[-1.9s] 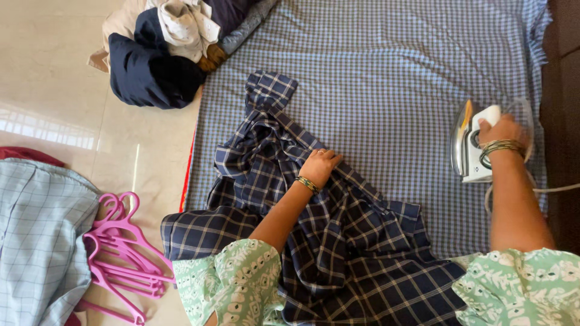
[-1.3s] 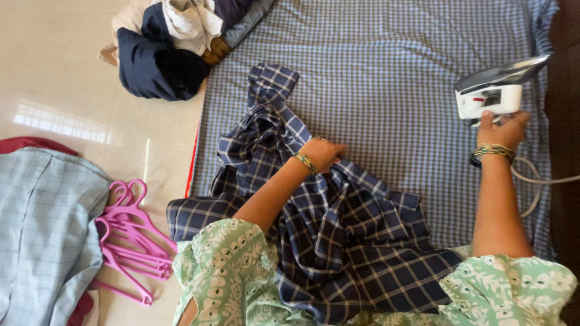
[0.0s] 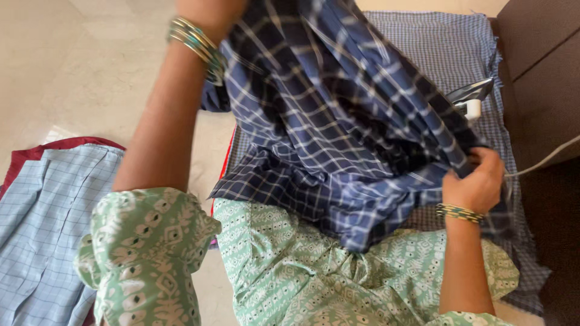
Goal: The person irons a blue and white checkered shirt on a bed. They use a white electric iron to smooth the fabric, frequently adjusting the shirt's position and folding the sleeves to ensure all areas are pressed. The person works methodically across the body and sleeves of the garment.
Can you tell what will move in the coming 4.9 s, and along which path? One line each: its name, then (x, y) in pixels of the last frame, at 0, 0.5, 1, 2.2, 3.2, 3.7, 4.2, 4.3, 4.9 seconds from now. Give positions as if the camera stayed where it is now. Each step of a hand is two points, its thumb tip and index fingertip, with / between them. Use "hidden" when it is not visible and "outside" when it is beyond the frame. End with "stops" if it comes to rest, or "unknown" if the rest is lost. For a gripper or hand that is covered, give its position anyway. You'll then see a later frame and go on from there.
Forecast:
navy and white checkered shirt: (340, 122) (257, 93) (276, 116) (326, 83) (321, 100) (317, 103) (318, 104) (318, 103) (321, 98)
right hand: (454, 171)/(471, 158) (525, 187)/(533, 183) (546, 184)/(546, 185) (504, 207)/(503, 204) outside (434, 207)/(455, 206) (421, 204)/(455, 208) stops

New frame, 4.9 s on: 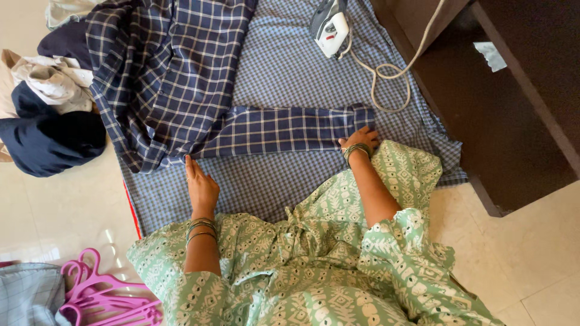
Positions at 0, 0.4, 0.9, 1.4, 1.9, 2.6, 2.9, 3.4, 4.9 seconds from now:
navy and white checkered shirt: (184, 89) (184, 92) (186, 97) (184, 107) (184, 104) (179, 98) (183, 98) (173, 98) (175, 94)
left hand: (207, 176)/(192, 160) (205, 176)/(190, 161) (203, 179)/(190, 161) (209, 188)/(206, 173) (225, 163)/(228, 153) (216, 133)/(223, 113) (221, 122)/(218, 115) (212, 118)/(211, 111) (213, 118)/(213, 111)
right hand: (341, 141)/(369, 130) (334, 140)/(347, 151) (351, 137)/(380, 139) (366, 130)/(385, 119) (360, 123)/(368, 118) (358, 132)/(370, 125) (358, 134)/(371, 125) (356, 133)/(372, 125) (373, 110)/(378, 108)

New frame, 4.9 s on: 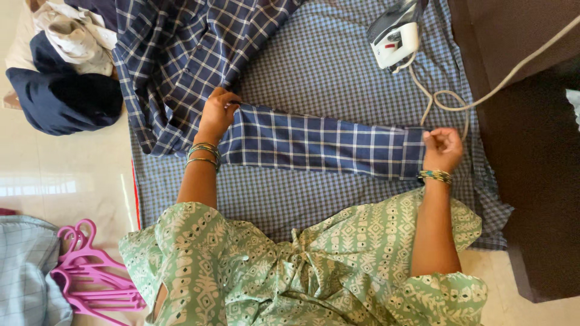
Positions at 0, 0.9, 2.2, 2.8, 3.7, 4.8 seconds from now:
white electric iron: (396, 39) (396, 39) (396, 39) (458, 85) (427, 143) (369, 126)
navy and white checkered shirt: (199, 72) (199, 63) (203, 75) (203, 75) (203, 75) (196, 85)
left hand: (237, 106)/(239, 99) (240, 90)/(239, 89) (386, 156)/(392, 135) (383, 151)/(387, 135) (313, 108)/(314, 95) (271, 106)/(262, 96)
right hand: (423, 135)/(430, 134) (420, 145)/(425, 145) (403, 75)/(426, 55) (461, 81)/(470, 77) (417, 145)/(434, 133) (359, 130)/(377, 114)

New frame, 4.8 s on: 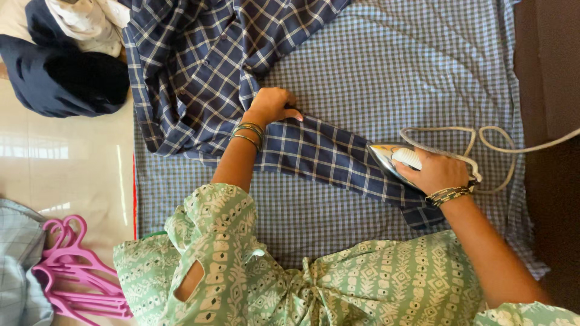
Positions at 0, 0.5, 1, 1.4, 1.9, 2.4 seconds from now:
white electric iron: (408, 164) (367, 144) (315, 123) (293, 114) (280, 110) (259, 127)
navy and white checkered shirt: (222, 83) (218, 76) (219, 98) (217, 91) (212, 92) (219, 89)
left hand: (301, 120)/(291, 106) (265, 98)/(266, 95) (211, 165)/(203, 172) (210, 150)/(203, 152) (199, 153)/(179, 140) (197, 153)/(179, 141)
right hand: (395, 165)/(416, 150) (354, 147)/(375, 132) (300, 126)/(321, 112) (278, 120)/(298, 104) (271, 126)/(278, 101) (245, 143)/(257, 122)

